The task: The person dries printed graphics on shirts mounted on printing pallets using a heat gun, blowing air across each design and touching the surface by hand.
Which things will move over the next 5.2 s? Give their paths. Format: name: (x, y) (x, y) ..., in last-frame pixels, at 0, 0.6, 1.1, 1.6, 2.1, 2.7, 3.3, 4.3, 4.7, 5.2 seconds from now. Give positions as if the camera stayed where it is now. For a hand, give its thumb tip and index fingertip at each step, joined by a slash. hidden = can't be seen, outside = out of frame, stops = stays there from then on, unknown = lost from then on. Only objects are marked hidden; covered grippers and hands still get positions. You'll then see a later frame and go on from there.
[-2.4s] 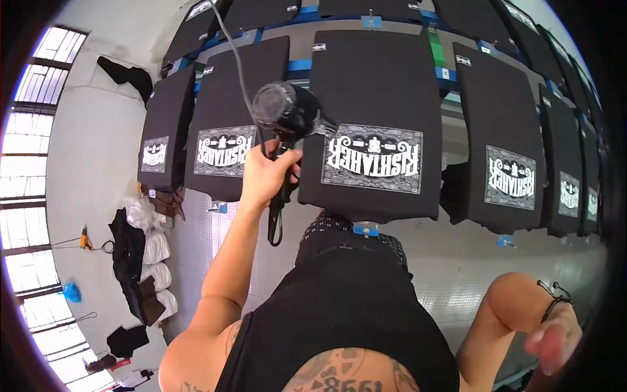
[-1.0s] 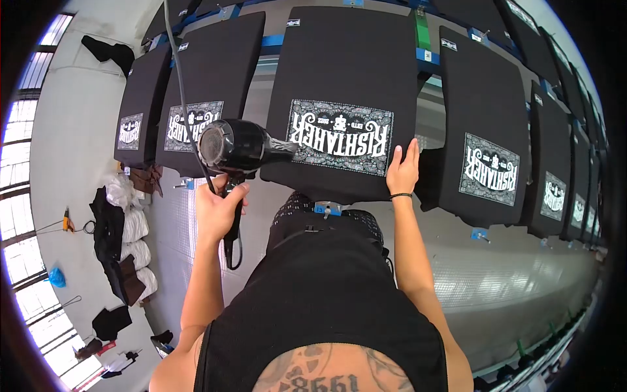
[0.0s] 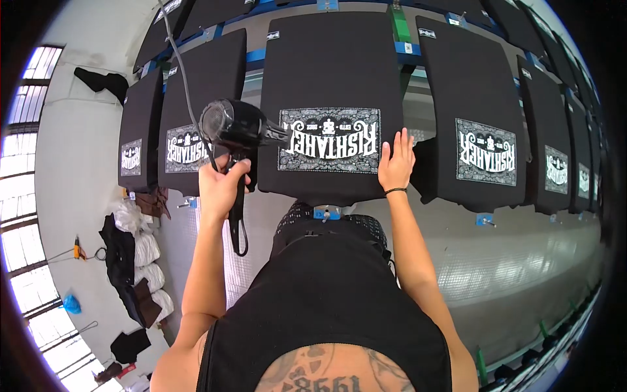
black corded hair dryer (heat gun): (236, 131) (224, 130) (254, 109) (249, 162) (265, 101) (268, 136) (294, 115) (318, 140) (347, 86) (335, 139)
left hand: (247, 162)/(246, 167) (235, 160)/(234, 163) (260, 140)/(258, 146) (256, 195)/(255, 194) (274, 134)/(270, 138) (277, 172)/(275, 172) (308, 150)/(304, 154) (329, 178)/(322, 180) (353, 121)/(349, 126) (345, 179)/(339, 181)
right hand: (385, 144)/(399, 131) (381, 147)/(391, 134) (383, 147)/(391, 133) (384, 147)/(391, 134) (387, 147)/(394, 134) (401, 143)/(404, 135) (401, 151)/(402, 140) (405, 145)/(405, 134) (411, 152)/(411, 139) (410, 149)/(412, 136)

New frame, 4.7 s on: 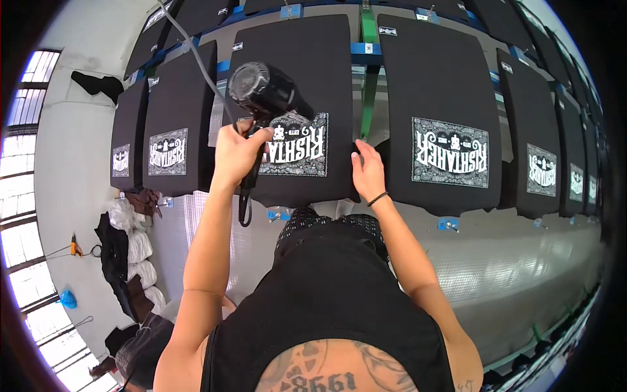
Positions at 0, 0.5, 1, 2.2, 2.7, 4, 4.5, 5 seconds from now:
black corded hair dryer (heat gun): (264, 99) (253, 148) (282, 151) (183, 171) (260, 171) (182, 167) (266, 141) (203, 112)
left hand: (269, 131)/(268, 135) (261, 183)/(259, 185) (280, 188)/(275, 182) (193, 194)/(192, 200) (258, 206)/(256, 201) (188, 194)/(189, 193) (256, 176)/(257, 173) (209, 141)/(209, 142)

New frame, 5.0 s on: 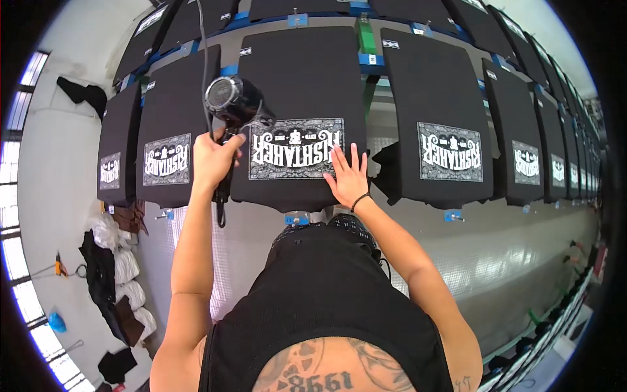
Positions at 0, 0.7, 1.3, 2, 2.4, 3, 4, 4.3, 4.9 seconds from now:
black corded hair dryer (heat gun): (235, 107) (325, 139) (465, 121) (458, 119) (500, 119) (506, 158) (465, 112) (463, 142) (472, 137)
left hand: (241, 138)/(238, 141) (330, 177)/(323, 179) (466, 150)/(459, 152) (461, 151)/(452, 148) (498, 143)/(491, 139) (509, 185)/(499, 179) (468, 140)/(460, 141) (469, 171)/(462, 173) (478, 164)/(471, 165)
right hand: (327, 173)/(334, 150) (388, 165)/(389, 155) (488, 169)/(495, 163) (488, 171)/(494, 164) (492, 169)/(494, 163) stops

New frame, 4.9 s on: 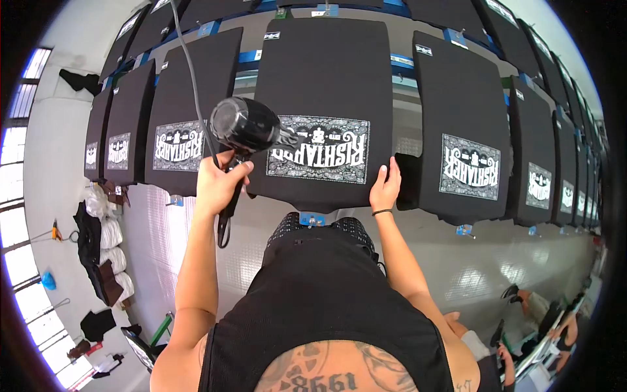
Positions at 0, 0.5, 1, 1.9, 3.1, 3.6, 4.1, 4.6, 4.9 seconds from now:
black corded hair dryer (heat gun): (245, 131) (261, 128) (284, 145) (300, 176) (355, 163) (252, 166) (224, 104) (355, 104) (343, 149)
left hand: (251, 163)/(249, 164) (266, 164)/(264, 165) (289, 182)/(282, 177) (304, 210)/(297, 209) (343, 201)/(332, 188) (252, 202)/(248, 192) (226, 135)/(225, 134) (340, 139)/(335, 135) (333, 184)/(326, 180)
right hand: (384, 167)/(393, 157) (385, 166)/(393, 157) (395, 163)/(399, 153) (392, 166)/(396, 154) (395, 171)/(397, 160) (366, 179)/(377, 163) (356, 182)/(370, 168) (379, 190)/(391, 174) (381, 182)/(390, 165)

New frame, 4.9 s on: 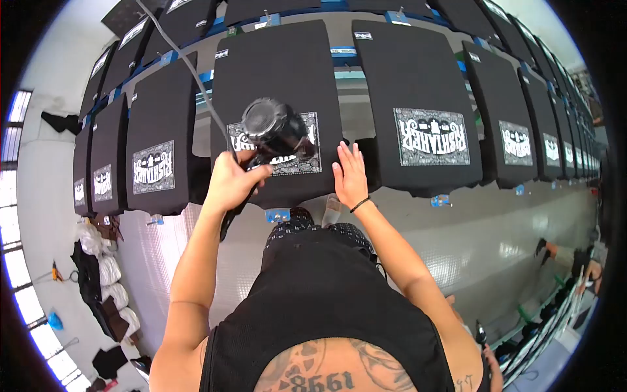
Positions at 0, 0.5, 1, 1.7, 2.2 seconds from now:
black corded hair dryer (heat gun): (273, 133) (177, 153) (234, 102) (427, 100) (445, 144)
left hand: (268, 167)/(264, 166) (186, 178)/(185, 178) (237, 134)/(237, 133) (430, 131)/(420, 130) (451, 174)/(441, 172)
right hand: (334, 165)/(339, 147) (304, 168)/(309, 143) (316, 164)/(319, 146) (475, 151)/(480, 143) (475, 151)/(479, 142)

